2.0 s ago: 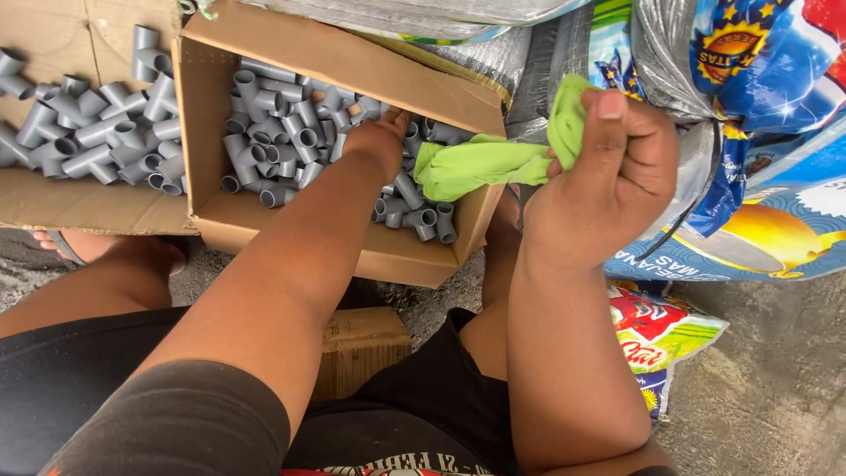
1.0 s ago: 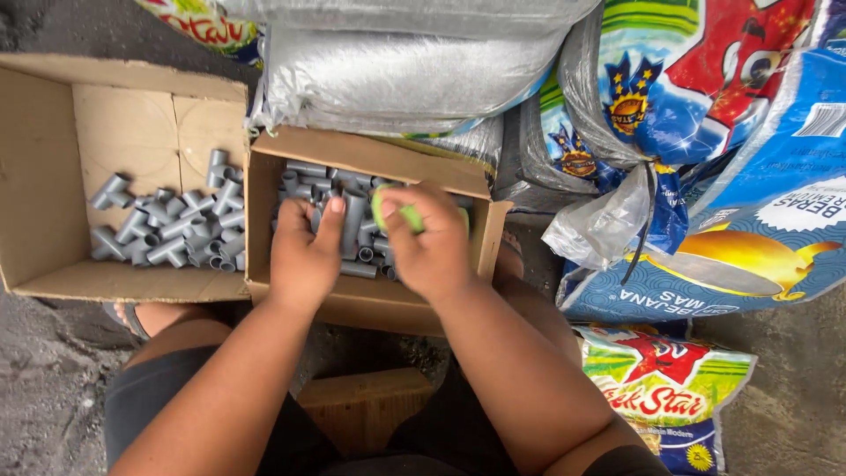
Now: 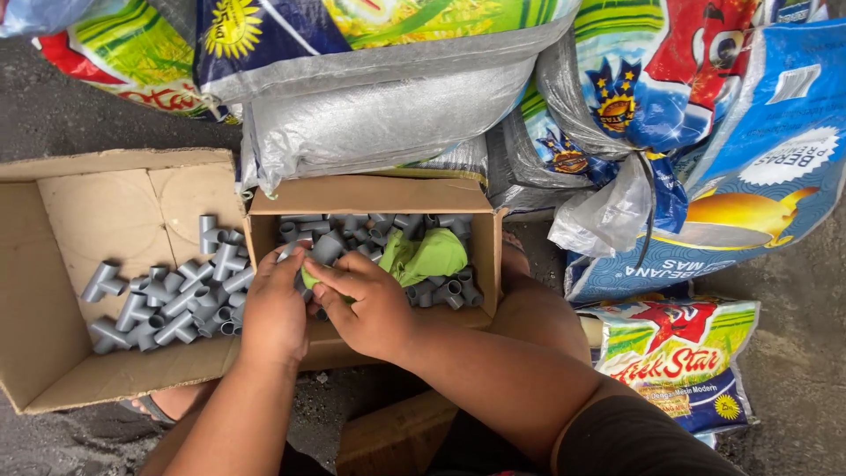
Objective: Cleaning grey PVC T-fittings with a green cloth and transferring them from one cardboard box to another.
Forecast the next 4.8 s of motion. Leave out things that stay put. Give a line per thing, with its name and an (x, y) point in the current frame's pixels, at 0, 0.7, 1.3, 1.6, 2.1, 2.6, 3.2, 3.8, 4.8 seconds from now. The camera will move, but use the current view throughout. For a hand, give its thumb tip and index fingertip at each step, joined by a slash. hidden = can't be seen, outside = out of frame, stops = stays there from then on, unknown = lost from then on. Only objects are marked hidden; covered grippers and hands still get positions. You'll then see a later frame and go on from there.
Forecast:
green cloth: (412, 259) (414, 249) (402, 251) (379, 261) (380, 256) (372, 268) (418, 242) (413, 243) (409, 248)
grey PVC T-fitting: (315, 249) (316, 254) (352, 239) (355, 242) (353, 246) (342, 245) (343, 243) (348, 245) (337, 240)
left hand: (295, 251)/(306, 246) (287, 236)/(321, 237) (320, 231)/(346, 237) (332, 231)/(356, 238) (328, 231)/(355, 242) (339, 231)/(356, 234) (352, 236)/(353, 230) (360, 238)/(355, 230) (326, 241)/(337, 235)
right hand: (321, 283)/(303, 260) (342, 253)/(328, 230) (350, 274)/(342, 266) (375, 237)/(373, 226) (366, 245)/(367, 235) (364, 242)/(358, 230) (373, 260)/(363, 236) (366, 254)/(355, 231) (354, 272)/(348, 223)

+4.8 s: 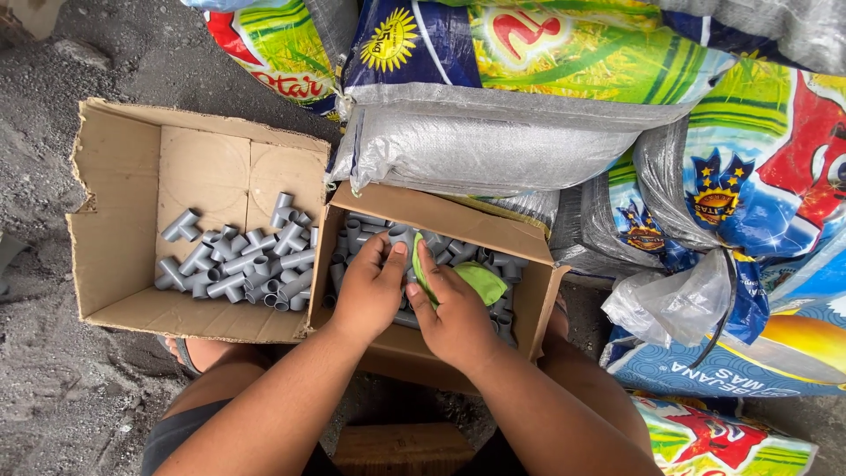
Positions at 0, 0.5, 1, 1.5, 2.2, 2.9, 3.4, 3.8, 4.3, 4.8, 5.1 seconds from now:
green cloth: (471, 279) (464, 283) (464, 283) (469, 284) (467, 285) (465, 287) (468, 287) (469, 286) (470, 286) (475, 282) (488, 283)
grey PVC T-fitting: (402, 251) (389, 261) (391, 259) (396, 260) (393, 254) (393, 257) (388, 261) (388, 264) (393, 265) (393, 267) (400, 270)
left hand: (392, 249)/(402, 246) (372, 241)/(388, 254) (372, 235)/(386, 253) (378, 237)/(391, 254) (408, 248)/(400, 244) (405, 245)/(410, 242) (390, 239)/(403, 237) (389, 237)/(400, 235) (392, 240)/(402, 238) (391, 238)/(407, 243) (395, 241)/(408, 244)
right hand: (413, 286)/(421, 239) (388, 301)/(403, 238) (391, 310)/(413, 242) (402, 313)/(418, 244) (398, 311)/(415, 252) (385, 326)/(408, 269) (392, 318)/(408, 252) (394, 319)/(409, 249) (398, 314)/(416, 245) (412, 291)/(403, 261) (422, 277)/(418, 259)

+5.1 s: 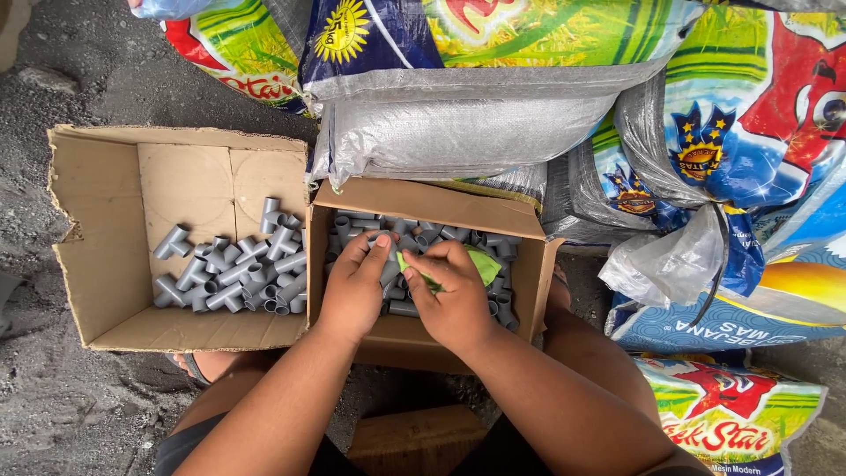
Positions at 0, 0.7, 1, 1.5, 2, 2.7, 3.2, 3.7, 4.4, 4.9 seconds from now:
green cloth: (478, 266) (473, 262) (466, 266) (464, 267) (464, 267) (467, 265) (465, 268) (465, 268) (428, 281) (426, 282)
grey PVC T-fitting: (390, 262) (396, 251) (407, 245) (404, 252) (405, 247) (409, 249) (409, 253) (408, 252) (400, 262) (398, 260)
right hand: (412, 267)/(405, 249) (411, 264)/(410, 246) (399, 278)/(400, 261) (395, 286)/(398, 278) (397, 275)/(395, 256) (405, 272)/(402, 256) (399, 280)/(399, 271) (394, 278)/(396, 270) (419, 253)/(419, 245) (420, 254)/(418, 244)

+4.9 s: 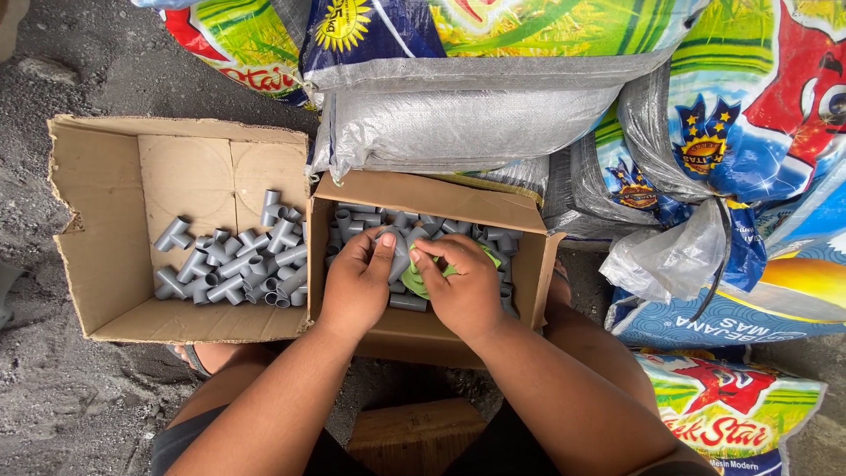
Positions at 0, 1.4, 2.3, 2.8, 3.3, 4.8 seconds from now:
green cloth: (426, 275) (433, 268) (411, 282) (403, 289) (395, 287) (384, 289)
grey PVC T-fitting: (398, 254) (395, 254) (396, 255) (387, 254) (388, 243) (362, 251)
left hand: (382, 233)/(392, 230) (375, 234)/(387, 232) (381, 236)/(390, 232) (374, 241)/(378, 237) (364, 240)/(370, 234) (368, 250)/(366, 242)
right hand: (420, 248)/(418, 237) (413, 252)/(407, 238) (415, 250)/(410, 232) (406, 262)/(405, 246) (386, 270)/(376, 257) (386, 260)/(378, 242)

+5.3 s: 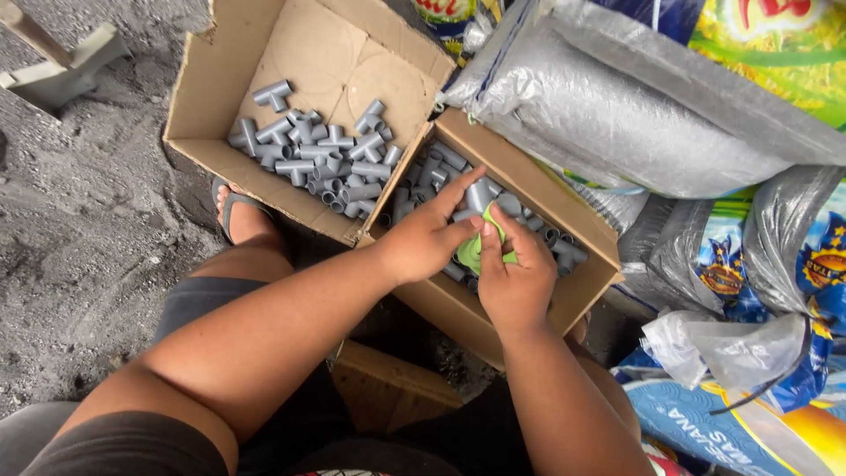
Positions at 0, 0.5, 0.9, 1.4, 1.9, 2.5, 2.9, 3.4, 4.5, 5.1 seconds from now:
green cloth: (476, 247) (524, 240) (525, 231) (489, 213) (484, 207) (491, 217) (511, 224) (506, 215) stops
grey PVC T-fitting: (478, 202) (535, 195) (556, 180) (483, 178) (473, 172) (495, 191) (506, 197) (494, 193) stops
left hand: (480, 214)/(482, 162) (522, 221)/(523, 189) (530, 203)/(531, 176) (468, 205)/(468, 171) (466, 189)/(465, 168) (473, 190)/(473, 186) (482, 182)/(503, 190) (493, 193)/(498, 199) (489, 222)/(494, 183) (482, 224)/(486, 182)
right hand: (489, 227)/(496, 208) (556, 209)/(570, 194) (560, 205)/(575, 190) (512, 189)/(522, 173) (495, 191)/(507, 176) (503, 195)/(507, 176) (503, 209)/(510, 183) (510, 201)/(521, 184) (498, 193)/(498, 187) (517, 196)/(500, 204)

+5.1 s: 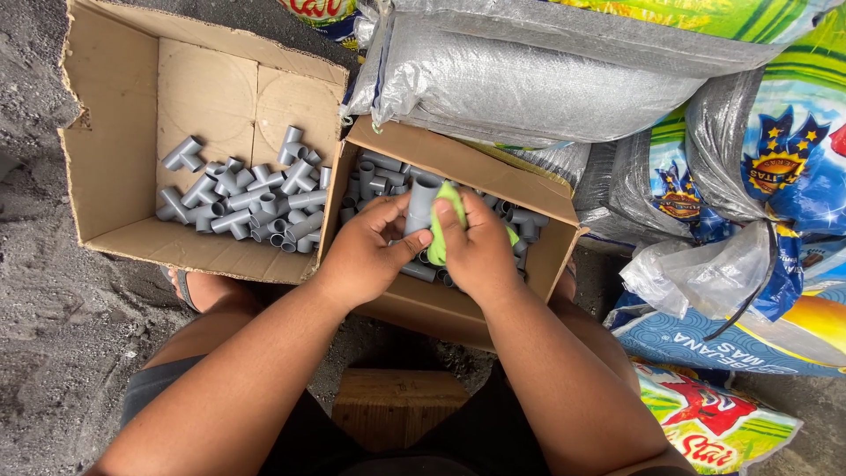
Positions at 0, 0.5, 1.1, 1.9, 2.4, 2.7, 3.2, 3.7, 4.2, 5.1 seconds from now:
green cloth: (449, 218) (448, 224) (443, 230) (459, 226) (447, 240) (442, 235) (439, 233) (434, 225) (460, 223) (439, 226)
grey PVC T-fitting: (422, 206) (414, 207) (420, 213) (452, 210) (433, 211) (426, 216) (422, 215) (415, 188) (415, 211) (429, 226)
left hand: (422, 237)/(415, 192) (416, 234)/(406, 190) (421, 242)/(409, 198) (447, 253)/(445, 201) (438, 234)/(437, 190) (432, 245)/(430, 192) (433, 239)/(428, 189) (412, 224)/(407, 181) (427, 229)/(423, 186) (444, 241)/(424, 205)
right hand: (447, 199)/(436, 211) (425, 209)/(426, 200) (452, 191)/(437, 213) (432, 216)/(447, 211) (431, 216)/(434, 212) (426, 217)/(430, 218) (426, 233)/(438, 213) (449, 225)/(456, 238) (500, 203)/(495, 213) (447, 209)/(437, 189)

